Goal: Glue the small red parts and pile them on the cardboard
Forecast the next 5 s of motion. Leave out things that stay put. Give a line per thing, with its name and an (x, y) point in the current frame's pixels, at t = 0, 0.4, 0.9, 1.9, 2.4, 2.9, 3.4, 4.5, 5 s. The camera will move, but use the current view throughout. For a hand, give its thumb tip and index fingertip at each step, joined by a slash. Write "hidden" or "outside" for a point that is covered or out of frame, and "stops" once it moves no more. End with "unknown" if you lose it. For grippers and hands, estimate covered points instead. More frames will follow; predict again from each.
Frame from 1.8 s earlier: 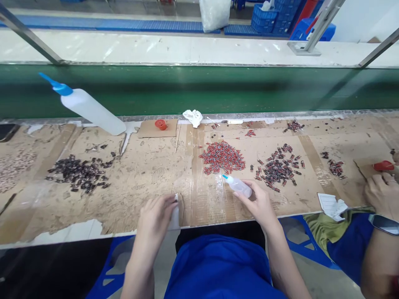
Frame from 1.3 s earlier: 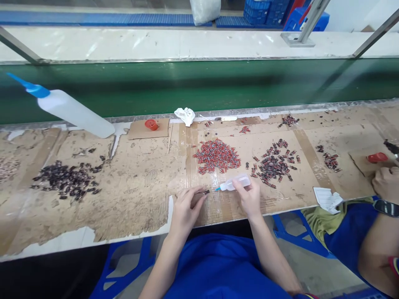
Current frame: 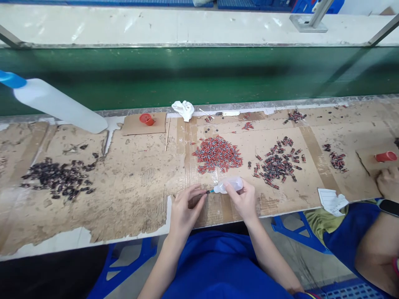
small glue bottle with teal nozzle: (229, 185) (233, 183) (223, 186) (223, 186) (223, 186) (223, 186) (223, 186) (223, 186) (240, 205)
bunch of small black parts: (60, 178) (60, 178) (60, 178) (60, 178) (60, 178) (60, 178) (60, 178) (66, 172) (68, 175)
small black part: (207, 192) (206, 192) (193, 193) (189, 188) (191, 189) (193, 185) (201, 178) hidden hidden
small red part: hidden hidden (212, 170) (192, 187) (194, 187) (195, 184) (203, 176) hidden hidden
left hand: (204, 194)/(201, 186) (204, 194)/(205, 189) (189, 196)/(190, 193) (186, 191)/(190, 188) (188, 191)/(193, 188) (191, 189)/(194, 184) (199, 181)/(203, 174) (87, 167)/(74, 171) unknown
right hand: (224, 183)/(225, 187) (230, 183)/(232, 179) (214, 170)/(213, 174) (193, 188)/(186, 189) (194, 188)/(190, 183) (196, 186)/(192, 187) (206, 178)/(201, 178) (270, 173)/(278, 162) (247, 211)/(235, 184)

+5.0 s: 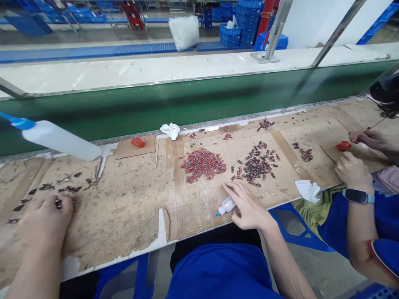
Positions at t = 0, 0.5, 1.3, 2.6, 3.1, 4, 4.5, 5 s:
small glue bottle with teal nozzle: (228, 205) (228, 182) (243, 170) (222, 187) (220, 191) (221, 192) (227, 189) (226, 188)
bunch of small black parts: (60, 198) (65, 198) (167, 196) (161, 194) stops
small black part: hidden hidden hidden (200, 195) (200, 196) (200, 196) (200, 196) (191, 192)
right hand: (235, 209)/(220, 186) (230, 189)/(227, 184) (239, 174)/(238, 171) (216, 183)/(219, 189) (213, 187)/(215, 190) (213, 187)/(214, 190) (221, 185)/(224, 182) (207, 177)/(206, 178)

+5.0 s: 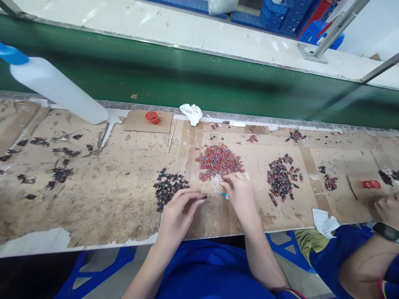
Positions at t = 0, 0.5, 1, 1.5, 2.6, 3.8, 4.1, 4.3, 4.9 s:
small black part: (204, 197) (198, 200) (203, 202) (206, 210) (259, 188) hidden hidden hidden hidden
small red part: (223, 179) (218, 181) (207, 201) (208, 209) (262, 189) hidden hidden hidden hidden
left hand: (200, 198)/(202, 198) (194, 201)/(198, 199) (199, 207)/(203, 202) (205, 212)/(207, 208) (208, 205)/(208, 191) (205, 203)/(208, 196) (205, 200)/(207, 196) stops
right hand: (222, 181)/(220, 182) (219, 183)/(215, 184) (210, 203)/(207, 206) (214, 214)/(205, 213) (263, 195)/(259, 191) (237, 198)/(237, 206) (231, 195)/(229, 201) (229, 195)/(227, 198) (231, 194)/(228, 196)

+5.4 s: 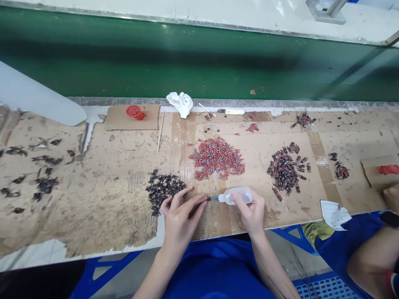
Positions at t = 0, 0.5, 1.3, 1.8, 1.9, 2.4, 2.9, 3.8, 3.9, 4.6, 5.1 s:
small glue bottle with teal nozzle: (236, 196) (253, 192) (257, 201) (257, 201) (257, 201) (257, 201) (254, 193) (258, 201) (249, 201) (247, 200) (238, 198)
small black part: (208, 199) (205, 200) (186, 200) (194, 211) (197, 212) (241, 195) hidden hidden hidden hidden hidden
small red part: hidden hidden (192, 202) (197, 209) (200, 210) (244, 194) hidden hidden hidden hidden hidden
left hand: (202, 199)/(206, 198) (198, 199)/(203, 201) (178, 206)/(185, 198) (190, 218)/(195, 210) (194, 217)/(197, 208) (233, 208)/(230, 190) (168, 180)/(183, 178) (208, 198)/(210, 200) (205, 198)/(207, 197) (205, 194)/(208, 195) (207, 197)/(209, 185)
right hand: (233, 192)/(230, 197) (237, 188)/(239, 183) (193, 204)/(183, 201) (199, 213)/(192, 213) (201, 213)/(194, 216) (248, 194)/(244, 190) (250, 194)/(250, 183) (256, 196)/(253, 192) (245, 197)/(243, 197) (245, 194)/(243, 200) (233, 193)/(232, 195)

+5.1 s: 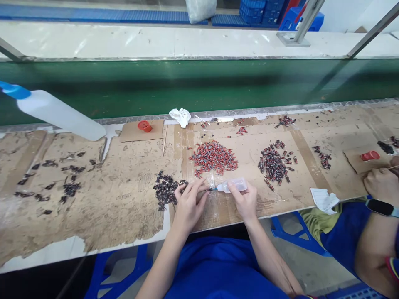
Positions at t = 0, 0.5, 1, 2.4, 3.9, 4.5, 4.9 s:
small glue bottle with teal nozzle: (232, 186) (232, 185) (232, 185) (239, 182) (239, 182) (236, 184) (252, 184)
small black part: (210, 189) (210, 189) (211, 189) (189, 188) (265, 172) hidden hidden
small red part: hidden hidden hidden (193, 179) (267, 172) hidden hidden
left hand: (206, 191)/(207, 179) (206, 190)/(204, 180) (206, 190)/(205, 180) (186, 193)/(188, 186) (248, 193)/(245, 169) (186, 182)/(189, 184) (203, 189)/(211, 192)
right hand: (228, 182)/(228, 186) (229, 181)/(227, 184) (229, 181)/(227, 185) (197, 180)/(193, 176) (267, 177)/(264, 172) (235, 188)/(235, 179) (254, 179)/(247, 178)

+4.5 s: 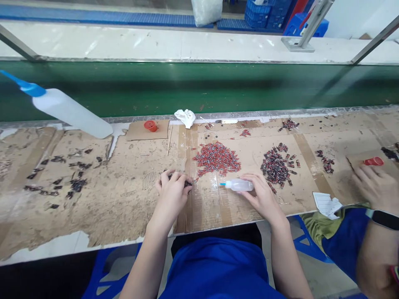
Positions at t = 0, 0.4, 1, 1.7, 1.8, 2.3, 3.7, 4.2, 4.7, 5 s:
small glue bottle with teal nozzle: (239, 185) (254, 186) (233, 193) (233, 192) (232, 192) (236, 191) (254, 191) stops
small black part: hidden hidden (210, 198) (210, 197) (210, 197) (210, 197) (193, 188) (198, 189) (219, 190) (264, 170)
small red part: hidden hidden hidden hidden hidden hidden (196, 184) (200, 187) (221, 189) (266, 169)
left hand: (188, 182)/(191, 184) (206, 189)/(214, 193) (206, 199)/(208, 196) (206, 198)/(207, 198) (206, 198)/(207, 198) (205, 196)/(209, 196) (191, 192)/(192, 188) (197, 193)/(199, 189) (220, 193)/(221, 190) (209, 182)/(208, 174)
right hand: (238, 190)/(238, 180) (257, 181)/(250, 180) (231, 189)/(231, 192) (231, 188)/(230, 192) (230, 188)/(229, 191) (236, 186)/(235, 190) (195, 185)/(193, 184) (198, 190)/(198, 188) (223, 192)/(216, 189) (262, 180)/(259, 171)

